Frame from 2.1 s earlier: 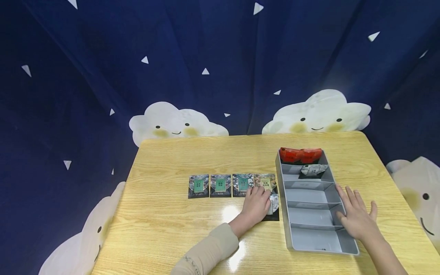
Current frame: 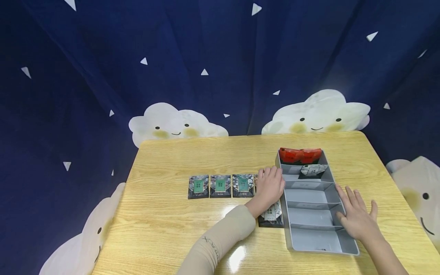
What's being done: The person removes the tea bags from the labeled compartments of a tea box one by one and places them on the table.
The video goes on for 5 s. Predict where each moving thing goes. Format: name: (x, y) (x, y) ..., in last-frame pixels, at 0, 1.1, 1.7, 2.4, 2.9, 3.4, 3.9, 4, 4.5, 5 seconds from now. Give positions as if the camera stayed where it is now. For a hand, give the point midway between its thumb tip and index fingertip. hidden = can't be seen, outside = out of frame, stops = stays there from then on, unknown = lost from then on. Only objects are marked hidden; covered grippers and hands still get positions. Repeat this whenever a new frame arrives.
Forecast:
white and black tea bag: (313, 171) (319, 170) (318, 168) (318, 163) (294, 168) (264, 184) (245, 202) (245, 204) (246, 211) (246, 212)
left hand: (283, 175) (316, 171) (316, 173) (311, 159) (286, 165) (257, 182) (241, 194) (241, 196) (242, 199) (241, 200)

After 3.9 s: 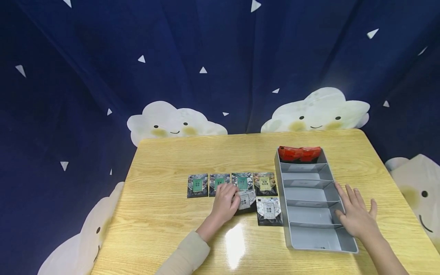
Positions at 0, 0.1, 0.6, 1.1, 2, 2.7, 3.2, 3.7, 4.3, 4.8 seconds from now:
white and black tea bag: (245, 202) (244, 204) (245, 211) stops
left hand: (241, 193) (240, 195) (241, 198) (241, 199) (243, 198) (265, 170) (284, 152) (290, 151) (293, 156) (296, 156)

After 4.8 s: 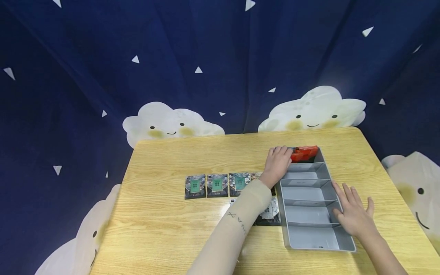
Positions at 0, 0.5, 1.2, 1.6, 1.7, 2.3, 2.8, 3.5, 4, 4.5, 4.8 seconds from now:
red and black tea bag: (294, 154) (296, 154) (257, 173) (238, 188) (231, 193) (216, 206) (218, 212) (219, 213) (219, 213) (220, 213) (216, 211)
left hand: (293, 155) (292, 151) (252, 168) (234, 182) (228, 187) (213, 198) (217, 201) (218, 201) (219, 200) (219, 199) (222, 192)

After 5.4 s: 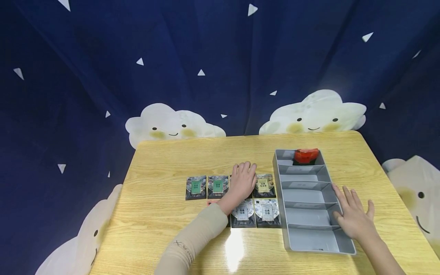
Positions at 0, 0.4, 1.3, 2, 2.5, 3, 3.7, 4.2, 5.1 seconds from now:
red and black tea bag: (306, 157) (306, 157) (306, 157) (309, 157) (313, 161) (310, 161) (308, 152) (283, 158) (233, 183)
left hand: (257, 169) (278, 161) (298, 154) (304, 156) (305, 160) (304, 162) (302, 152) (277, 157) (226, 178)

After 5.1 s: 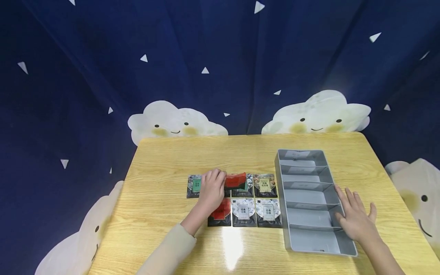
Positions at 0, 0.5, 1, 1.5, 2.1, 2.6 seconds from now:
red and black tea bag: (235, 182) (211, 192) (197, 201) (193, 211) stops
left hand: (228, 177) (205, 186) (191, 194) (188, 201) stops

